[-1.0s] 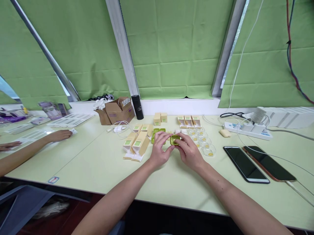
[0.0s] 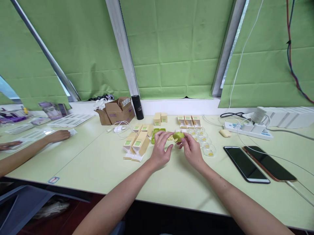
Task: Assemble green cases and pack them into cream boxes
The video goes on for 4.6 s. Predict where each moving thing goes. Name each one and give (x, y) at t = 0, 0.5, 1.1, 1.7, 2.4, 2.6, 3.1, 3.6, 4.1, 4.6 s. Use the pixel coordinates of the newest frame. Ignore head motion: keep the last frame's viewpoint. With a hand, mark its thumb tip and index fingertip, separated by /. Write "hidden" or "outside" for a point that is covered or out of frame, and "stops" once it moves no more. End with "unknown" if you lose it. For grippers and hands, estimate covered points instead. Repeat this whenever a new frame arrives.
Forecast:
green square case lid: (178, 136) (176, 141) (169, 135) (167, 136) (167, 136) (167, 136) (167, 136) (168, 137) (171, 140) (173, 141)
small white insert: hidden hidden (179, 144) (179, 143) (182, 137) (182, 136) (182, 140) (179, 138) (178, 140) (178, 141)
left hand: (172, 144)/(174, 134) (175, 147)/(177, 135) (173, 140)/(168, 132) (172, 142)/(166, 132) (171, 142)/(165, 132) (171, 142)/(166, 132) (172, 143)/(167, 132) (170, 143)/(169, 133) (173, 146)/(173, 135) (174, 147)/(174, 136)
right hand: (181, 138)/(179, 136) (181, 138)/(175, 137) (184, 140)/(182, 137) (182, 146)/(180, 143) (185, 135)/(183, 139) (185, 136)/(181, 137) (180, 142)/(182, 136) (180, 140)/(179, 135) (177, 141)/(177, 137) (176, 141)/(176, 138)

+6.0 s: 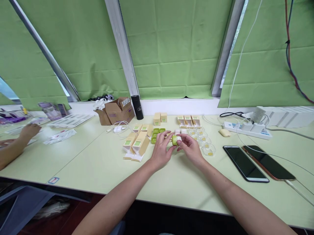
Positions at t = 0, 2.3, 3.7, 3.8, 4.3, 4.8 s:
right hand: (177, 140)/(177, 136) (176, 145)/(171, 140) (178, 146)/(172, 139) (178, 146)/(172, 139) (178, 146)/(172, 139) (178, 144)/(176, 134)

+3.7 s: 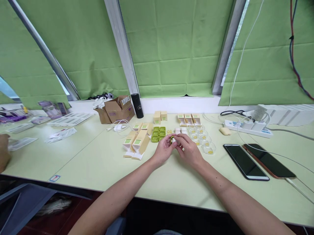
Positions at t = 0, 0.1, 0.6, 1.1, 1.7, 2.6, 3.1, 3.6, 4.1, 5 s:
green square case lid: (172, 140) (172, 140) (172, 139) (172, 138) (176, 136) (174, 138) (170, 136) (165, 133) (166, 132) (163, 131)
small white insert: (174, 140) (174, 140) (174, 140) (175, 139) (180, 134) (176, 137) (174, 138) (169, 134) (170, 134) (167, 133)
clear plastic case base: (209, 149) (209, 149) (209, 149) (209, 149) (209, 149) (209, 149) (209, 149) (207, 148) (205, 147) (175, 147)
left hand: (178, 142)/(177, 135) (178, 142)/(177, 135) (179, 142)/(177, 135) (177, 141)/(175, 132) (170, 137)/(169, 136) (175, 143)/(174, 132) (173, 137)/(173, 141) (165, 132)/(166, 136) (166, 132)/(167, 136) (163, 131)/(164, 135)
right hand: (178, 144)/(172, 138) (178, 144)/(172, 138) (178, 144)/(172, 137) (178, 143)/(176, 132) (180, 137)/(181, 130) (182, 132)/(178, 141) (181, 134)/(178, 142) (192, 146)/(191, 147) (214, 151)/(209, 154) (178, 151)/(175, 142)

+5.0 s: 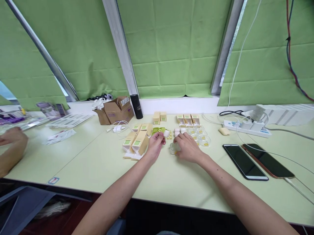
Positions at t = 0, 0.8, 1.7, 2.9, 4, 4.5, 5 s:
green square case lid: (162, 132) (161, 131) (162, 132) (169, 135) (171, 138) (171, 138) (174, 138)
clear plastic case base: (174, 148) (178, 139) (176, 142) (173, 145) stops
left hand: (163, 132)/(163, 136) (160, 131)/(162, 135) (162, 131)/(163, 136) (171, 136)/(169, 132) (173, 139)/(172, 135) (173, 140)/(173, 136) (175, 143)/(171, 134)
right hand: (178, 152)/(174, 143) (182, 136)/(177, 132) (173, 146)/(176, 134) (174, 146)/(173, 138) (173, 147)/(174, 135) (173, 145)/(174, 135) (175, 142)/(177, 133)

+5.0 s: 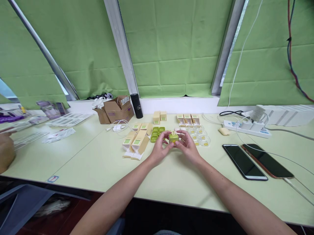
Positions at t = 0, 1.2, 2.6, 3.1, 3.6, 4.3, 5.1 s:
green square case lid: (174, 137) (178, 135) (170, 139) (172, 140) (175, 145) stops
clear plastic case base: (174, 142) (179, 140) (173, 137) (174, 144) (175, 150) stops
left hand: (175, 143)/(171, 134) (168, 138)/(170, 142) (168, 141)/(170, 135) (176, 146)/(174, 137) (177, 151)/(179, 142) (177, 152)/(179, 144) (166, 133)/(168, 132)
right hand: (175, 141)/(177, 133) (183, 134)/(180, 131) (181, 137)/(183, 131) (184, 136)/(186, 131) (185, 136)/(185, 132) (183, 136)/(183, 135) (179, 140)/(179, 142)

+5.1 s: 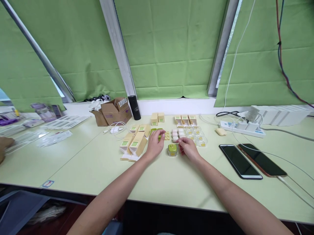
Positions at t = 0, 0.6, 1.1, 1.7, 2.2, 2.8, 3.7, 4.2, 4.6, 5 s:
cream cardboard box: (178, 121) (178, 121) (178, 119) (168, 115) (176, 126) (183, 125) (172, 145) (165, 140) (162, 128) (167, 132)
left hand: (164, 135)/(166, 134) (178, 127)/(179, 130) (184, 124)/(182, 127) (170, 117)/(173, 118) (169, 153)/(176, 144) (169, 140)/(168, 127) (165, 144)/(167, 144) (170, 146)/(161, 133) (162, 135)/(160, 127) (165, 135)/(158, 126)
right hand: (176, 141)/(176, 143) (177, 140)/(178, 143) (177, 139)/(178, 142) (177, 136)/(178, 140) (183, 129)/(179, 131) (181, 133)/(181, 127) (181, 140)/(180, 131) (181, 140)/(179, 131) (181, 140)/(180, 130) (179, 143)/(176, 132)

